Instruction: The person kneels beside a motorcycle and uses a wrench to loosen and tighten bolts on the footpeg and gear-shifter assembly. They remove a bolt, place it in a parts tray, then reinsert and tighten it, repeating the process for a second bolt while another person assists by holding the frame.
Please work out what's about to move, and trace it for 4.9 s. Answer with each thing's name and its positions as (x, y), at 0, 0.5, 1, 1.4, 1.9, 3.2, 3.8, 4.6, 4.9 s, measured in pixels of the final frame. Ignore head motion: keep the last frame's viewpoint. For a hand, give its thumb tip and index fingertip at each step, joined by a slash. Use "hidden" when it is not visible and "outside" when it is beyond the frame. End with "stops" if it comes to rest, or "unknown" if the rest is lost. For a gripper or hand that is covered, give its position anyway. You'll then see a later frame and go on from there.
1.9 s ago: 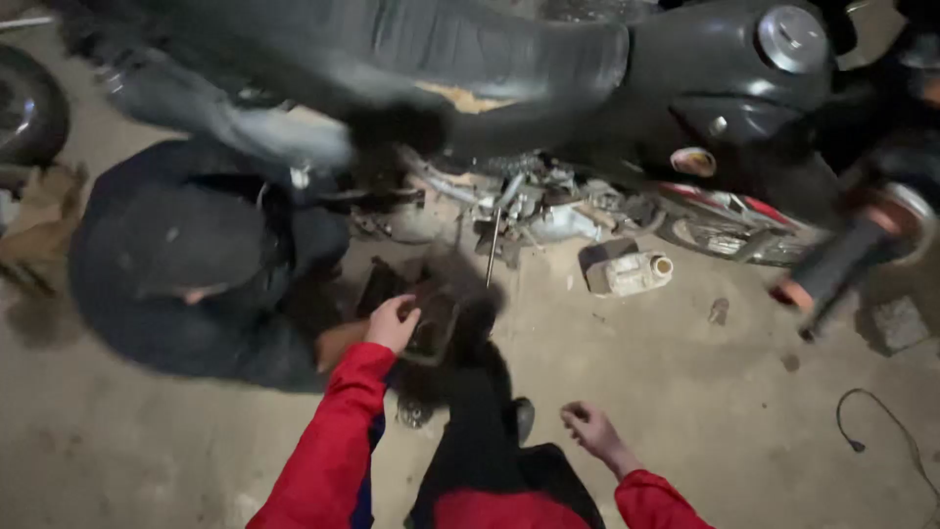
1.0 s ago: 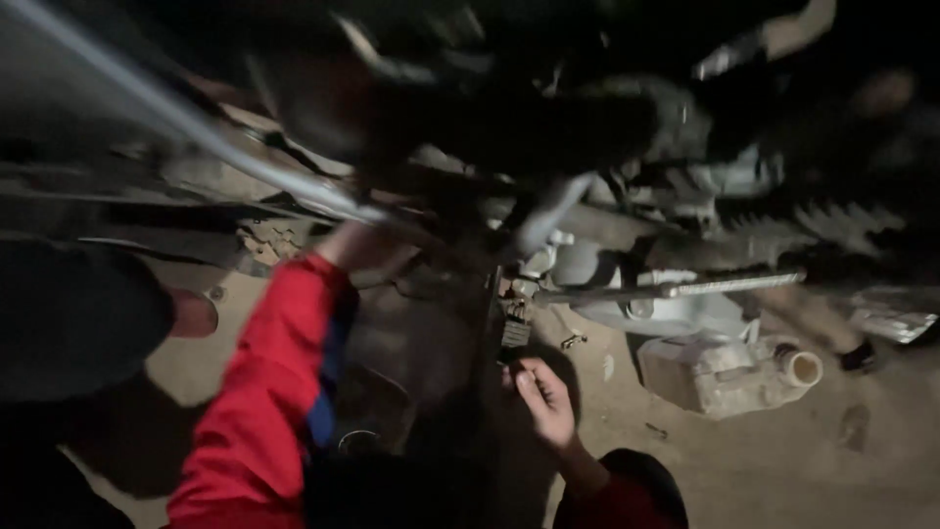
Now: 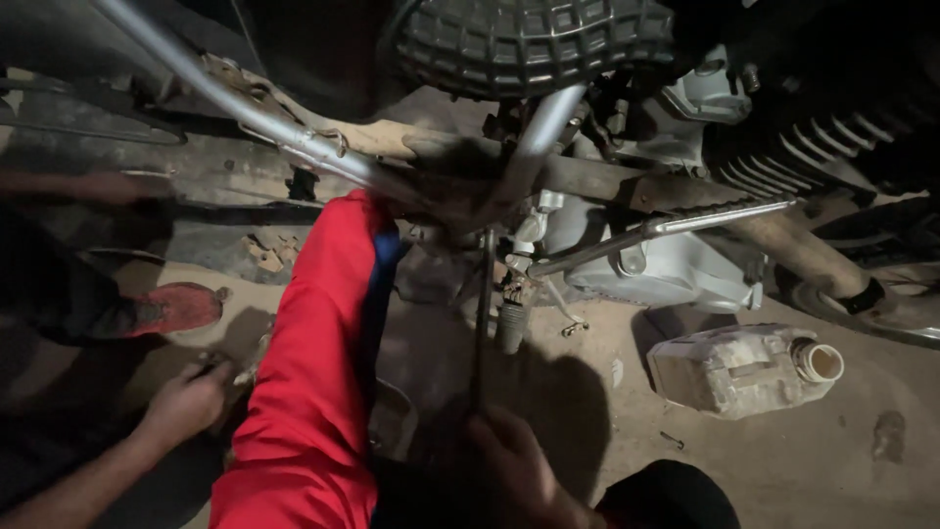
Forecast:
long steel pivot bolt: (482, 326) (467, 351) (480, 330) (470, 326) (475, 315) (475, 305) (450, 351) (396, 477) (404, 452)
black motorcycle swingarm: (250, 213) (239, 184) (244, 215) (248, 214) (241, 203) (242, 191) (197, 198) (189, 223) (189, 223)
left hand: (413, 260)/(413, 234) (408, 264)/(408, 238) (416, 262)/(416, 235) (419, 264)/(420, 235) (428, 268)/(431, 239) (457, 185)/(460, 155) (409, 184)/(414, 157) (478, 455)/(432, 400) (472, 449)/(439, 402)
right hand: (482, 430)/(490, 409) (478, 458)/(487, 433) (478, 453)/(495, 422) (473, 430)/(471, 413) (468, 424)/(473, 403) (482, 391)/(471, 371) (530, 315)/(496, 281) (464, 277)/(510, 186) (436, 276)/(475, 205)

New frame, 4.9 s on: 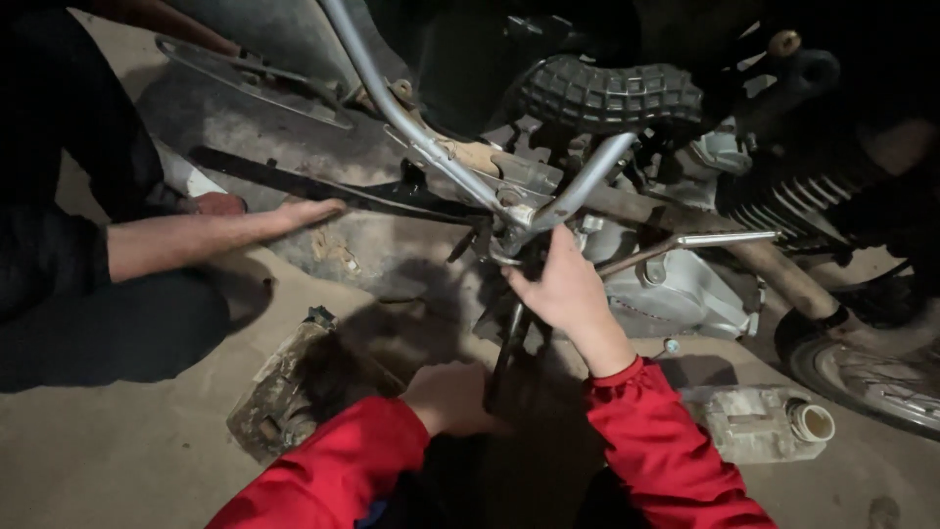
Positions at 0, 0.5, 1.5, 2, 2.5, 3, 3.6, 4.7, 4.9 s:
left hand: (505, 432)/(477, 395) (510, 423)/(486, 403) (524, 407)/(503, 387) (523, 401)/(497, 397) (520, 400)/(492, 395) (521, 399)/(497, 390) stops
right hand: (508, 274)/(547, 228) (511, 280)/(567, 209) (514, 285)/(565, 214) (513, 282)/(568, 212) (505, 286)/(566, 210) (505, 283)/(569, 207) (510, 279)/(579, 212) (520, 285)/(575, 214) (517, 285)/(574, 217)

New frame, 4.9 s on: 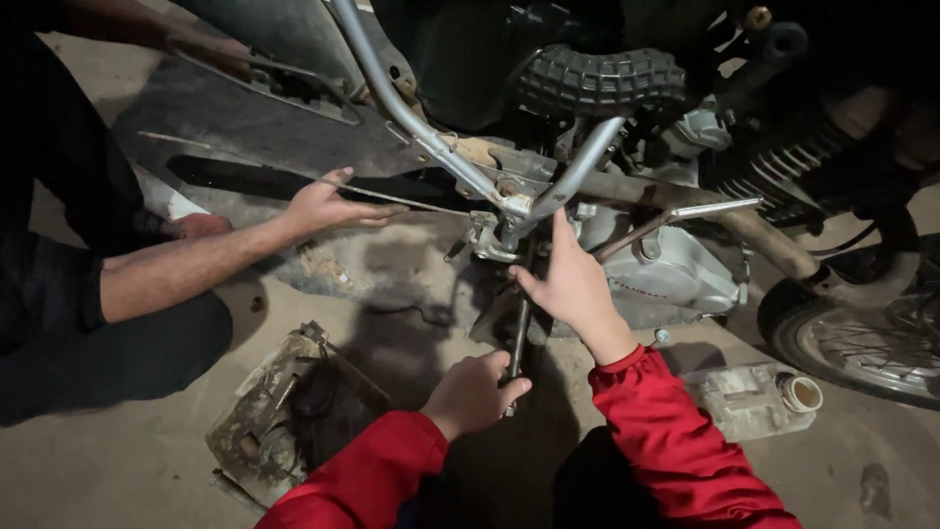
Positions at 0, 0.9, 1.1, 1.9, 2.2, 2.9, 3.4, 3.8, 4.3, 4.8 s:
long steel pivot bolt: (520, 335) (523, 311) (520, 298) (529, 294) (528, 295) (524, 280) (528, 275) (535, 267) (539, 255) (528, 251)
left hand: (527, 384)/(508, 381) (529, 370)/(511, 380) (522, 358)/(508, 365) (523, 343)/(520, 339) (532, 331)/(528, 316) (526, 351)/(516, 306) (532, 326)/(512, 294) (533, 324)/(517, 305) (536, 303)/(525, 263) (530, 293)/(515, 269)
right hand: (515, 273)/(566, 203) (518, 279)/(567, 217) (546, 304)/(543, 303) (530, 309)/(518, 324) (532, 301)/(510, 302) (539, 315)/(535, 298) (538, 299)/(516, 305) (533, 294)/(519, 296) (550, 275)/(526, 283) (540, 264)/(522, 267)

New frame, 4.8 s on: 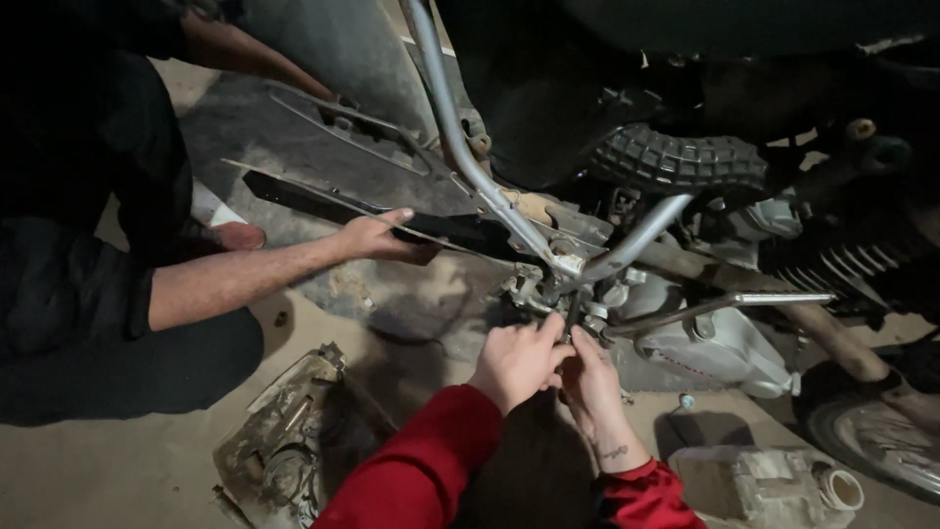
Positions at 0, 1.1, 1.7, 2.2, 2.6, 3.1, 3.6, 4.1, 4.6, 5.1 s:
left hand: (567, 361)/(553, 333) (574, 349)/(556, 336) (577, 346)/(562, 340) (575, 345)/(559, 340) (575, 346)/(558, 340) (578, 344)/(556, 339) (577, 342)/(551, 332) (544, 350)/(527, 317) (379, 438)/(376, 430) outside
right hand: (579, 329)/(559, 330) (579, 328)/(560, 333) (581, 327)/(567, 330) (580, 328)/(564, 336) (583, 327)/(565, 335) (582, 325)/(563, 333) (593, 334)/(566, 347) (645, 343)/(582, 322) (482, 515)/(467, 471) outside/(449, 494)

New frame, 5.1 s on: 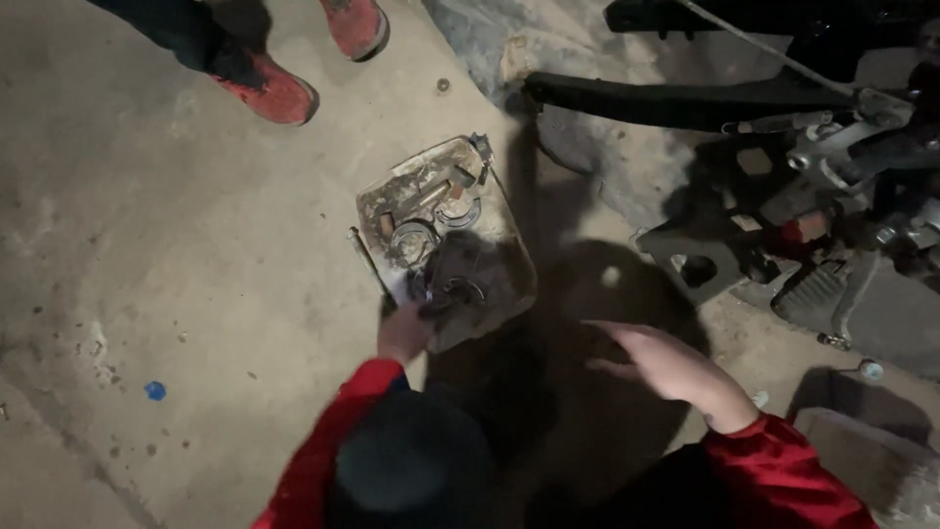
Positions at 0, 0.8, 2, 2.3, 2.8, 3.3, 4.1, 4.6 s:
small rusty metal bushing: hidden hidden (689, 220) (787, 252) (835, 266) (859, 262) stops
left hand: (436, 323)/(430, 311) (445, 271)/(429, 245) (738, 242)/(722, 224) (791, 259)/(782, 251) (854, 288)/(859, 254) (887, 281)/(898, 249) (892, 274)/(902, 256) (871, 279)/(894, 268)
right hand: (597, 364)/(588, 315) (607, 361)/(600, 313) (761, 245)/(733, 238) (823, 266)/(801, 258) (824, 269)/(816, 266) (851, 264)/(837, 253) (836, 262)/(835, 252) (837, 268)/(845, 245)

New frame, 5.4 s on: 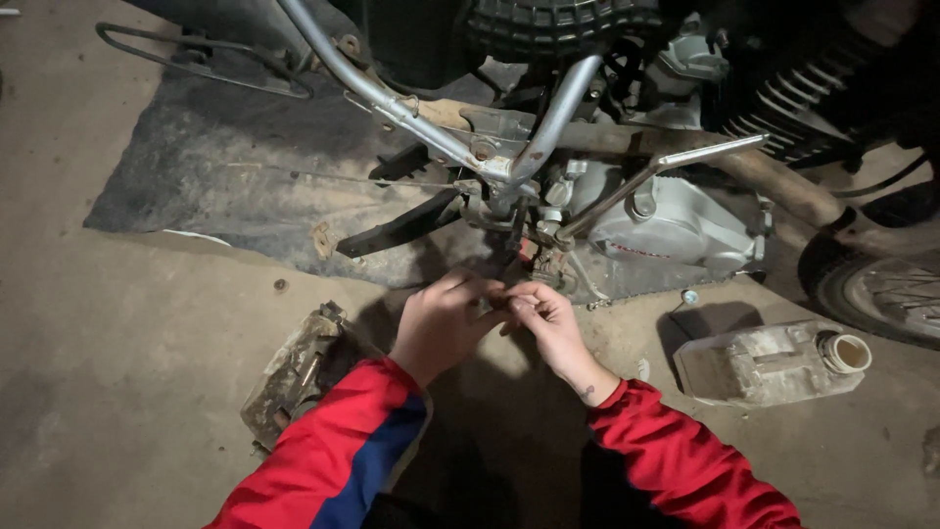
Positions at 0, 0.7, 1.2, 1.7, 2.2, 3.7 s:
long steel pivot bolt: (517, 225) (517, 225) (517, 225) (517, 225) (524, 227) (483, 380)
black motorcycle swingarm: (399, 229) (399, 229) (399, 229) (399, 229) (380, 234) (385, 276)
left hand: (508, 318)/(497, 291) (509, 300)/(502, 278) (497, 294)/(492, 266) (461, 252)/(467, 235) (485, 235)/(449, 193) (460, 233)/(457, 225)
right hand: (517, 302)/(507, 296) (522, 293)/(509, 293) (517, 297)/(508, 296) (532, 240)/(494, 247) (529, 226)/(513, 254) (486, 484)/(495, 466)

